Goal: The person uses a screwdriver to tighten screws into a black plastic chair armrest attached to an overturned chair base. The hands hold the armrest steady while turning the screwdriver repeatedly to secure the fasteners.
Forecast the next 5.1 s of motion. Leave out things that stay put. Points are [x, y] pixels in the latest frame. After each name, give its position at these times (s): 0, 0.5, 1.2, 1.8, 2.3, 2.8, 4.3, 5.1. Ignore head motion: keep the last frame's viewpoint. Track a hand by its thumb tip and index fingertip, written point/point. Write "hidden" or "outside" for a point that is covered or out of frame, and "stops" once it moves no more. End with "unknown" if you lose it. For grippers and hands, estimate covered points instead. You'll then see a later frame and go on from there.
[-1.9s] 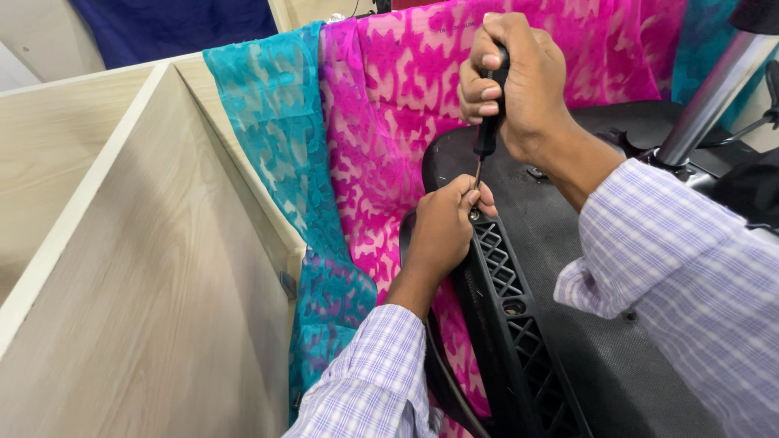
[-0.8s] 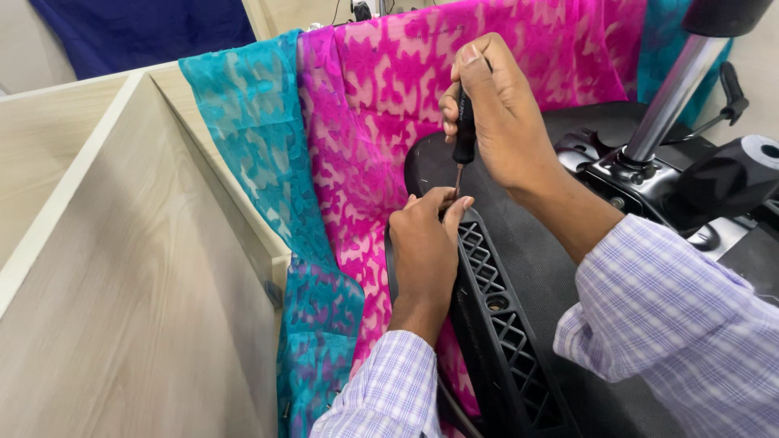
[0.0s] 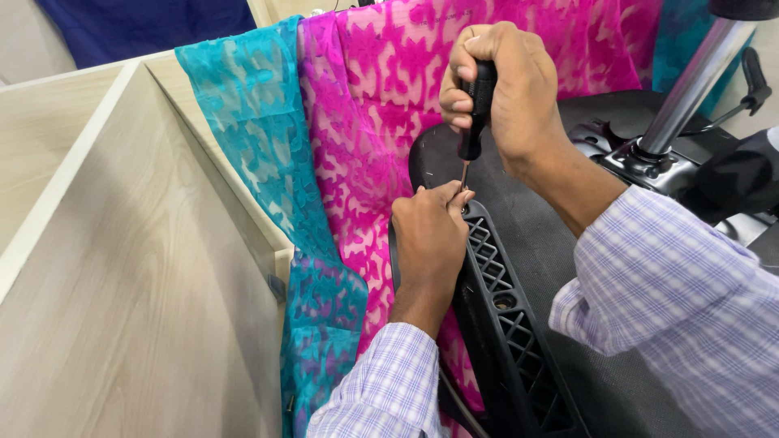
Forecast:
black-handled screwdriver: [472, 134] [471, 115] [481, 118] [469, 124] [475, 115] [477, 119] [493, 115] [487, 116]
left hand: [465, 185]/[462, 181] [461, 185]/[460, 174] [462, 193]/[465, 184] [463, 191]/[469, 190] [471, 188]/[467, 175] [466, 183]/[481, 181] stops
right hand: [480, 36]/[475, 80] [469, 17]/[458, 49] [477, 35]/[457, 32] [448, 102]/[447, 72] [467, 90]/[459, 81] [468, 98]/[465, 94] [538, 1]/[508, 59] [524, 13]/[488, 62]

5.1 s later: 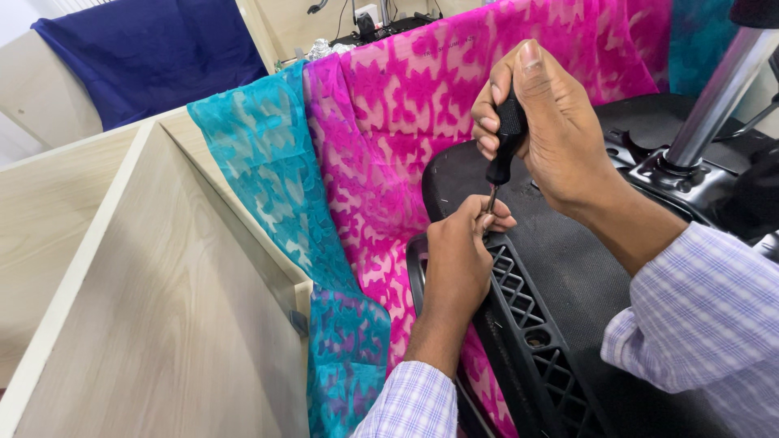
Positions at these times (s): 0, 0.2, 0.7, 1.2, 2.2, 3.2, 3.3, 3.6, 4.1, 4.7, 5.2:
black-handled screwdriver: [504, 153] [503, 154] [495, 158] [474, 165] [476, 153] [483, 155] [486, 150] [488, 167] [487, 155] [488, 161] [488, 162]
right hand: [535, 50]/[501, 98] [531, 50]/[498, 98] [513, 48]/[494, 103] [449, 63]/[475, 120] [467, 34]/[482, 93] [459, 63]/[489, 112] [466, 49]/[467, 100] [480, 54]/[491, 114] [464, 46]/[480, 103] [475, 48]/[476, 114] [477, 53]/[499, 115]

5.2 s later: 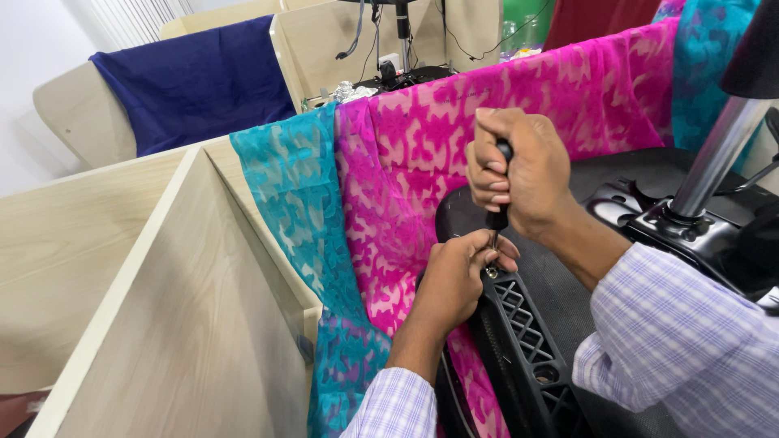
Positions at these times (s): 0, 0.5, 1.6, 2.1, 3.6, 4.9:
left hand: [492, 249]/[510, 251] [501, 242]/[512, 247] [495, 241]/[505, 249] [494, 245]/[505, 256] [489, 244]/[503, 253] [497, 244]/[505, 235]
right hand: [493, 111]/[511, 164] [495, 99]/[495, 158] [495, 94]/[509, 151] [477, 110]/[532, 151] [482, 99]/[498, 151] [510, 95]/[528, 149]

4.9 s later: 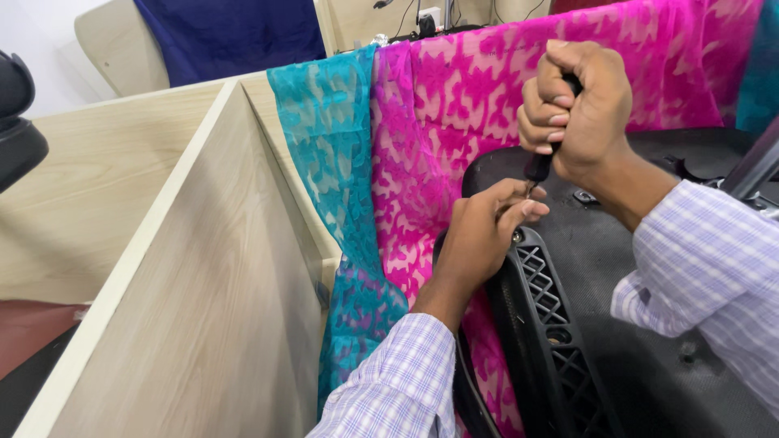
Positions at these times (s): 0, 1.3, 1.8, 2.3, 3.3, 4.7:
black-handled screwdriver: [542, 158] [537, 152] [532, 159] [539, 164] [544, 151] [529, 136]
left hand: [525, 202]/[535, 195] [523, 206]/[534, 213] stops
right hand: [563, 38]/[574, 100] [537, 52]/[548, 105] [532, 47]/[561, 97] [549, 52]/[569, 116] [556, 44]/[561, 96] [561, 69]/[525, 135]

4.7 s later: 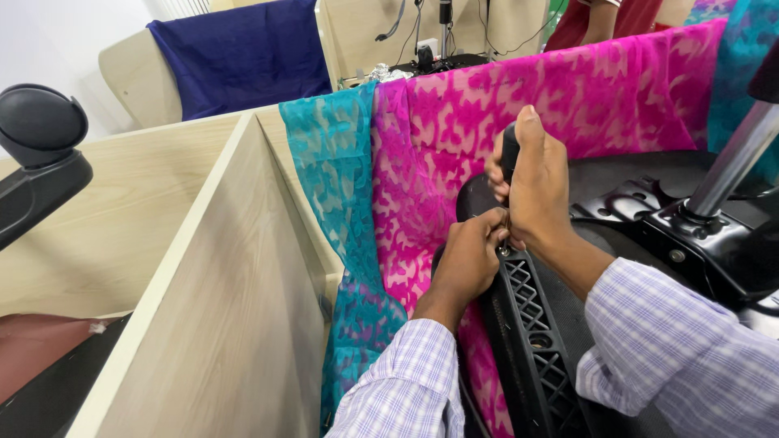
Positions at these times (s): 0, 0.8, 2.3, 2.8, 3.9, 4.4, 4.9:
black-handled screwdriver: [510, 163] [522, 171] [516, 189] [506, 178] [518, 184] [511, 170] [511, 175]
right hand: [535, 108]/[507, 162] [543, 92]/[519, 129] [523, 97]/[537, 146] [503, 88]/[500, 144] [536, 86]/[529, 135] [522, 72]/[503, 122] [535, 87]/[528, 133]

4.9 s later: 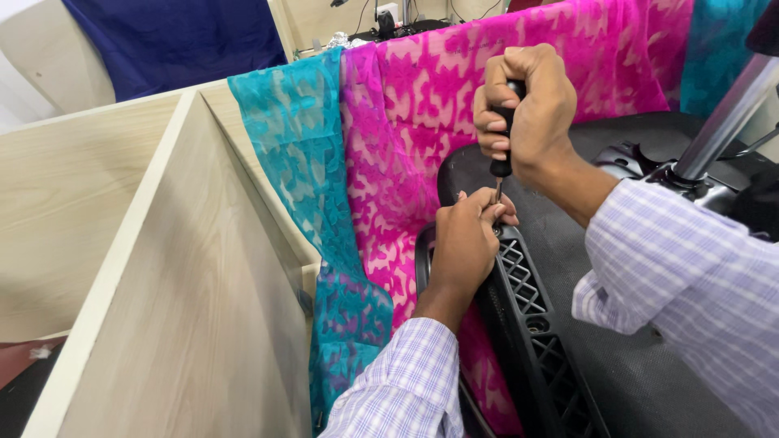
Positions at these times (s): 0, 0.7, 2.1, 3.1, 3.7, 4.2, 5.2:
right hand: [526, 49]/[520, 103] [514, 50]/[496, 102] [541, 68]/[521, 105] [502, 60]/[495, 99] [513, 48]/[516, 99] [498, 52]/[496, 94] [500, 32]/[521, 94]

